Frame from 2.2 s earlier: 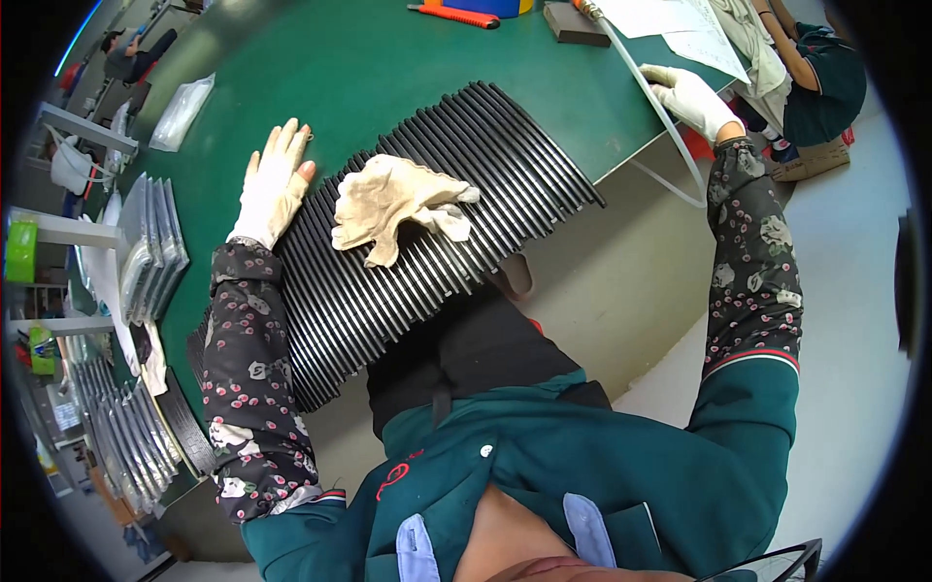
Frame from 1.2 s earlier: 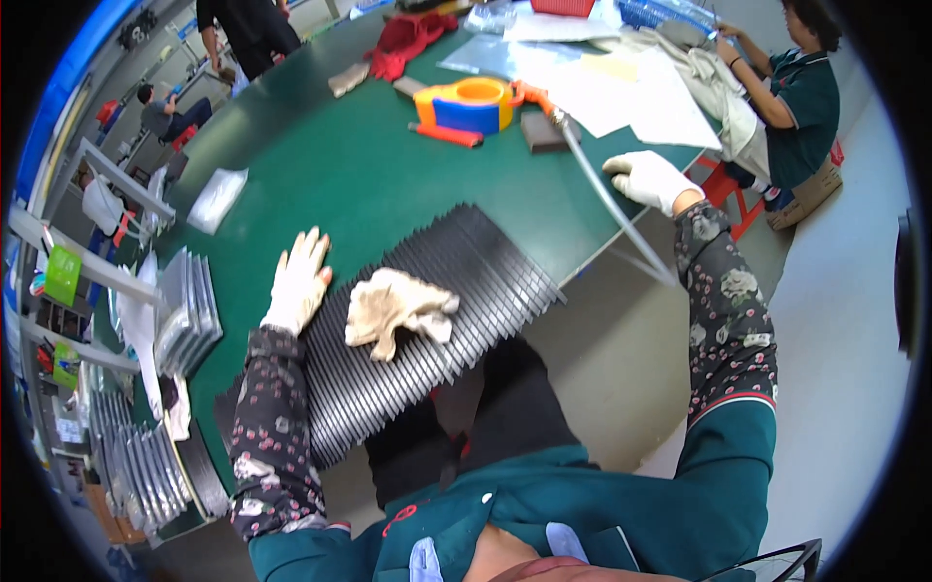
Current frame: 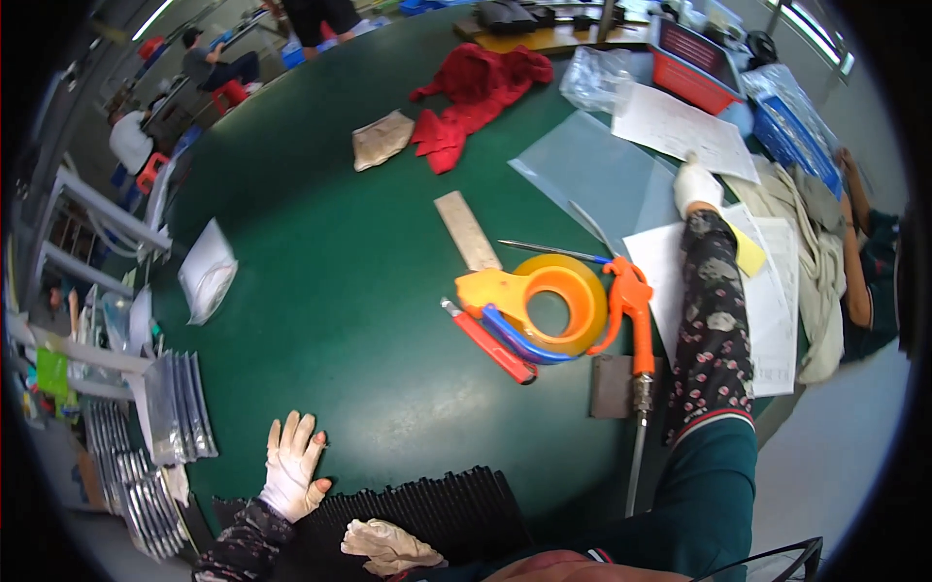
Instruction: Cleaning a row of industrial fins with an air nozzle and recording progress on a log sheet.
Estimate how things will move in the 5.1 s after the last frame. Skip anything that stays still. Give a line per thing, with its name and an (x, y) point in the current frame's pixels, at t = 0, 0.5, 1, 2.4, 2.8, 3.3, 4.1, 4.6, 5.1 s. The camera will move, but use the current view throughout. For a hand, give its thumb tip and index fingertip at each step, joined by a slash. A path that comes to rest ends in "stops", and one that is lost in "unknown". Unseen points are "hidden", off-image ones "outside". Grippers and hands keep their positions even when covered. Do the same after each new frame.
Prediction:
printed paper log sheet: (684, 132) (701, 113) outside (360, 372) (366, 379) stops
orange and blue tape dispenser: (536, 308) (536, 308) (536, 308) (536, 308) (536, 308) (539, 307) (497, 321) (536, 303) (533, 318)
left hand: (338, 481)/(323, 431) (342, 461)/(332, 415) (317, 454)/(289, 417) (276, 413)/(252, 375) (283, 433)/(267, 397) (294, 435)/(281, 394) (290, 433)/(272, 388) (290, 431)/(273, 389) (290, 444)/(272, 404)
right hand: (691, 167)/(695, 161) (750, 146)/(768, 126) unknown

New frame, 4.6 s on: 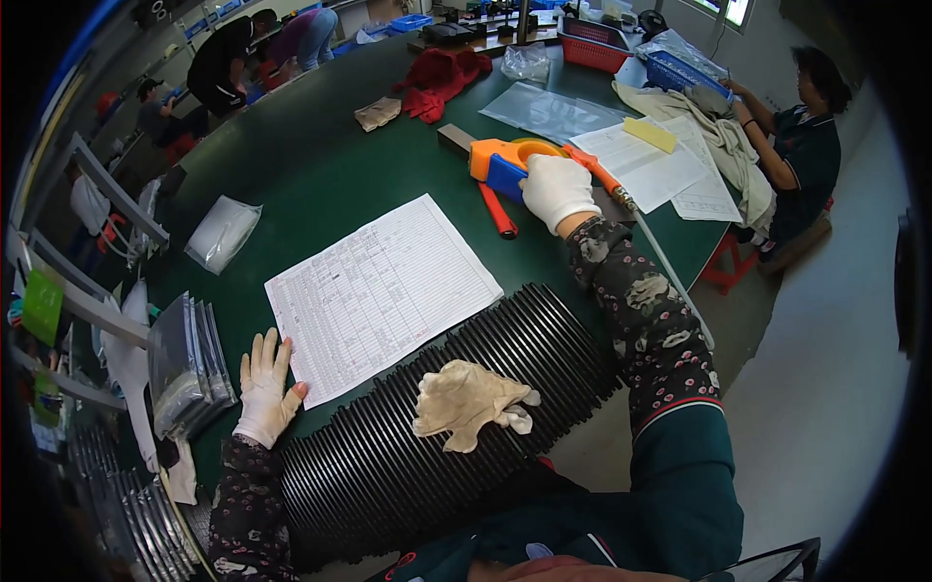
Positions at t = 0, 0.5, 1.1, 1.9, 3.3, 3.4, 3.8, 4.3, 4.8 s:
ballpoint pen with blue cap: hidden hidden hidden (479, 143) (432, 247) stops
right hand: (522, 183)/(534, 175) (561, 134)/(549, 129) (570, 142)/(567, 143) (513, 156)/(495, 140) (468, 270)/(447, 255) stops

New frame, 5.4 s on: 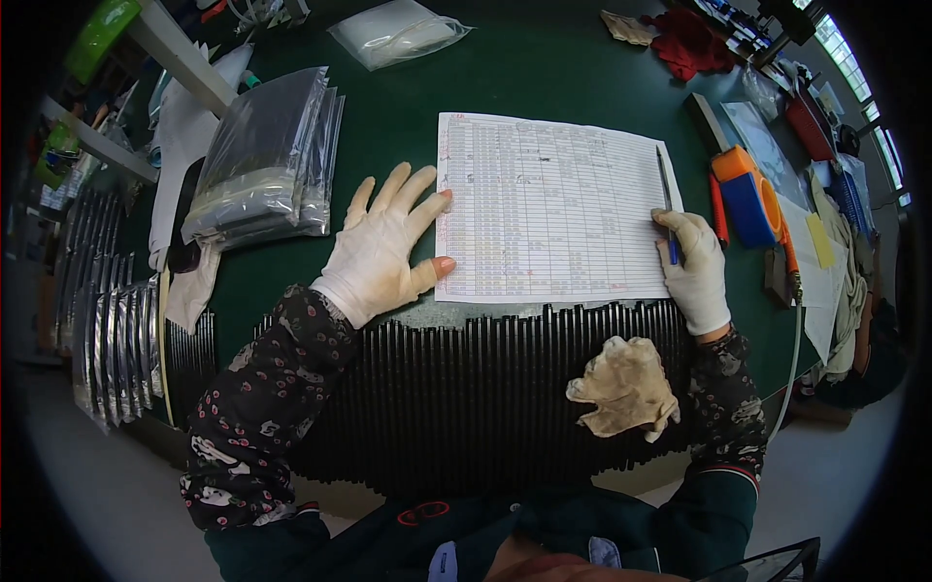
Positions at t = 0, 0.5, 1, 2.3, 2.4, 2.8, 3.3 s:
ballpoint pen with blue cap: (666, 205) (679, 206) (686, 131) (665, 147) stops
right hand: (665, 243)/(661, 219) (670, 237)/(677, 215) (681, 120)/(666, 109) (618, 139)/(614, 143) (616, 141)/(615, 143) (609, 158)/(616, 162) (613, 145)/(618, 151)

